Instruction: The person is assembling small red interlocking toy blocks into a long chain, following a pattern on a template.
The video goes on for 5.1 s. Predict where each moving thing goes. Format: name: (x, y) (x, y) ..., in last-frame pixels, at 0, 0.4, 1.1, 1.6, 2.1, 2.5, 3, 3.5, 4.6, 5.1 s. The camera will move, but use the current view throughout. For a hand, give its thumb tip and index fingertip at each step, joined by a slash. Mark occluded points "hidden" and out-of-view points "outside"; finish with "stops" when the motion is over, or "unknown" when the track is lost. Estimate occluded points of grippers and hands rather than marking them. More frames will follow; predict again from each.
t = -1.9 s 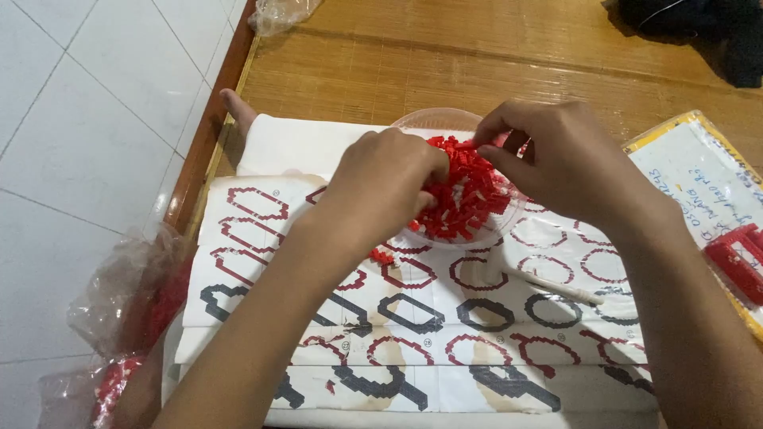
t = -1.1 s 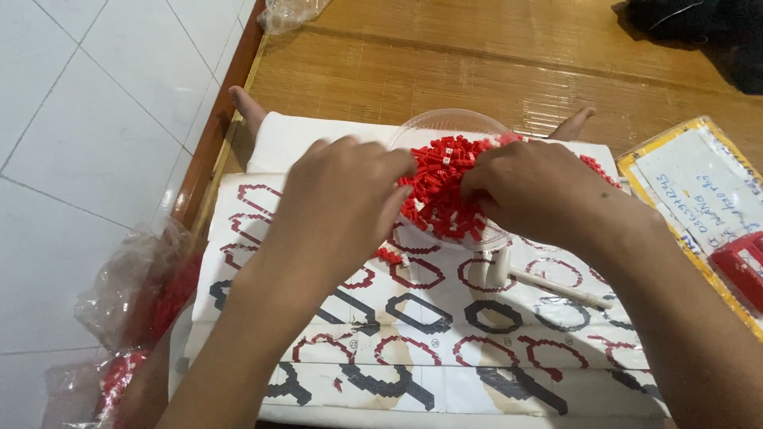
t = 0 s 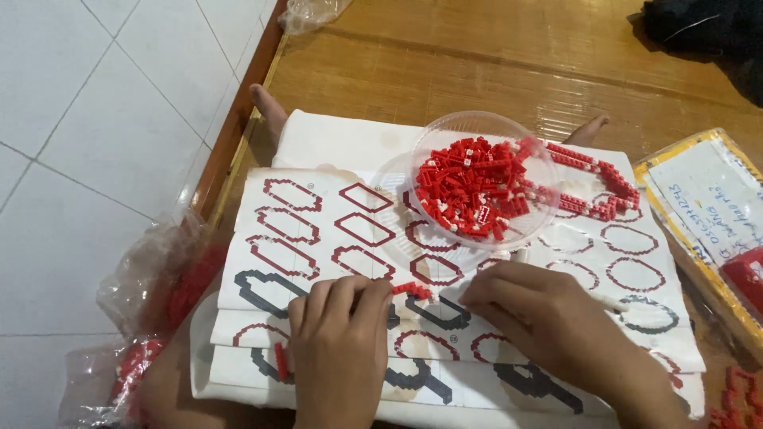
red and white block strip: (402, 290) (412, 286) (404, 286) (404, 288) (398, 275) (271, 258) (288, 283) (284, 281) stops
left hand: (386, 300)/(390, 287) (401, 297)/(399, 288) (393, 305)/(391, 295) (391, 303)/(389, 292) (361, 299)/(387, 268) (278, 224)/(269, 190) (266, 242)/(248, 213) (253, 245)/(238, 228) (231, 228)/(237, 227) (214, 230)/(226, 226)
right hand: (476, 307)/(467, 301) (462, 300)/(459, 291) (462, 290)/(462, 282) stops

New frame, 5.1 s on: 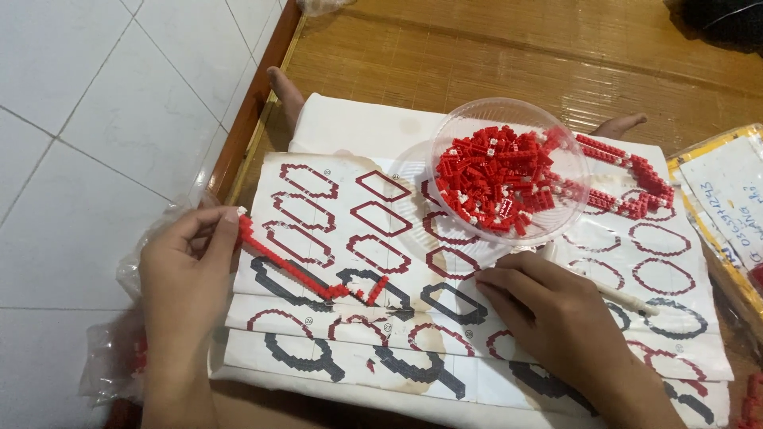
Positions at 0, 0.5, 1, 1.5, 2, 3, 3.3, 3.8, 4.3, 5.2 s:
red and white block strip: (297, 273) (298, 275) (303, 277) (298, 280) (342, 348) (485, 339) (415, 277) (341, 361) (336, 347) (375, 353)
left hand: (230, 214)/(242, 211) (233, 217)/(244, 212) (235, 214)/(250, 215) (244, 231)/(238, 213) (354, 260)/(353, 220) (501, 352)/(493, 311) (436, 284)/(434, 274) (382, 244)/(379, 251) (366, 263)/(368, 249) (373, 279)/(375, 263)
right hand: (481, 288)/(480, 280) (482, 289)/(479, 279) (482, 288)/(479, 280) (481, 288)/(479, 278) (486, 302)/(481, 286) (478, 300)/(473, 289) (479, 316)/(491, 301) (426, 282)/(418, 279) (391, 254)/(382, 245) (391, 264)/(384, 247)

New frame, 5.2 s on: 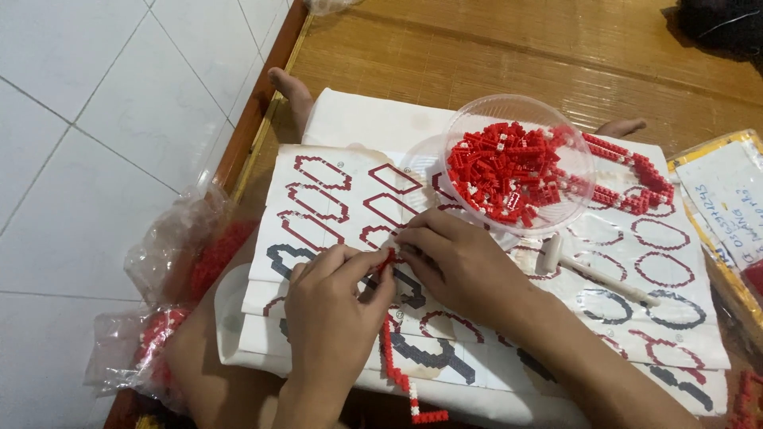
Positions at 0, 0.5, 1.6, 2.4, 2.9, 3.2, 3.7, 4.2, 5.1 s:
red and white block strip: (387, 340) (388, 341) (389, 342) (421, 280) (421, 281) (418, 286) (401, 258) (343, 230) (351, 245)
small white mallet: (596, 275) (596, 275) (596, 275) (562, 257) (464, 269) (468, 273) (559, 255) (616, 275) (616, 275)
left hand: (385, 268)/(387, 253) (384, 270)/(385, 251) (388, 270)/(387, 257) (415, 287)/(423, 267) (421, 287)/(418, 281) (423, 286)/(426, 274) (394, 269)/(396, 253) (421, 262)/(449, 252) (449, 266)/(466, 253)
right hand: (403, 254)/(396, 238) (407, 247)/(399, 235) (421, 253)/(413, 258) (581, 275)/(574, 255) (501, 283)/(478, 281) (501, 289)/(483, 283) (559, 277)/(556, 259) (483, 276)/(482, 270) (471, 270)/(467, 260)

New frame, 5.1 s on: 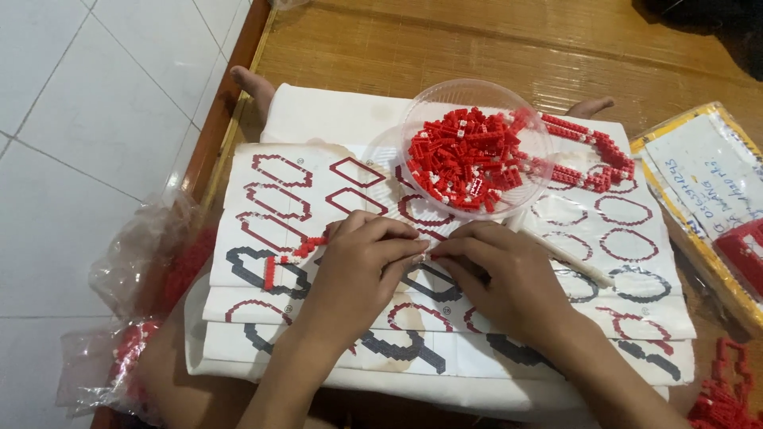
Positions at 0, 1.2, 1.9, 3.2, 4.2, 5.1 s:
red and white block strip: (312, 243) (316, 249) (287, 296) (284, 260) (284, 260) (309, 263)
clear plastic bowl of red blocks: (475, 151) (478, 147) (494, 89) (445, 168) (463, 162) (463, 162)
left hand: (416, 258)/(432, 243) (409, 261)/(425, 251) (424, 252)/(426, 246) (425, 188)/(415, 155) (429, 165)/(424, 163) (423, 275)/(430, 268)
right hand: (438, 260)/(435, 251) (484, 240)/(468, 229) (474, 153)/(471, 124) (432, 183)/(422, 156) (472, 172)/(462, 162) (481, 296)/(467, 282)

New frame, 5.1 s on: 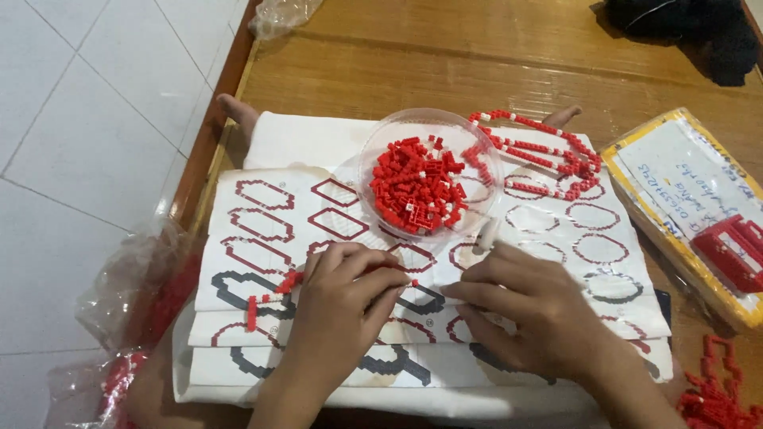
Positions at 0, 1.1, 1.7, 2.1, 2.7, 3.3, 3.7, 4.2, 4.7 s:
red and white block strip: (290, 281) (302, 283) (307, 284) (305, 284) (305, 284) (304, 285) stops
small white mallet: (489, 236) (489, 236) (489, 236) (489, 236) (489, 236) (489, 236) (494, 245) (447, 289) (442, 288)
left hand: (404, 287)/(410, 280) (414, 288)/(418, 282) (415, 288)/(423, 280) (414, 290)/(423, 283) (414, 291)/(423, 285) (411, 291)/(418, 287) (413, 297)/(424, 289) (412, 294)/(425, 286) (414, 293)/(420, 279)
right hand: (457, 304)/(443, 292) (453, 286)/(445, 266) (445, 286)/(435, 277) (441, 287)/(440, 281) (439, 286)/(435, 279) (433, 289)/(449, 300) (505, 255)/(505, 235) (467, 299)/(457, 293) (476, 295)/(449, 292)

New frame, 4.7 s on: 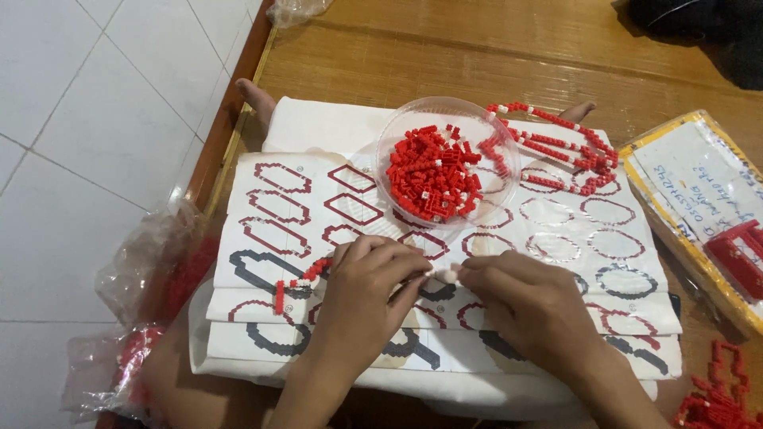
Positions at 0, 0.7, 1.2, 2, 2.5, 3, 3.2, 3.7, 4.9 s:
red and white block strip: (317, 268) (330, 258) (251, 241) (263, 256) (257, 254) (251, 249) stops
small white mallet: (454, 274) (479, 264) (489, 245) (520, 255) stops
left hand: (426, 279)/(432, 266) (308, 279)/(304, 266) (264, 276)/(260, 278) (293, 296)/(274, 261) (293, 284)/(262, 260) (275, 274)/(251, 249) (270, 271)/(249, 247) (272, 272)/(248, 247) (276, 273)/(252, 248)
right hand: (486, 284)/(460, 279) (492, 280)/(492, 274) (500, 258)/(495, 243) (345, 300)/(346, 278) (337, 278)/(341, 258) (325, 268)/(332, 255) stops

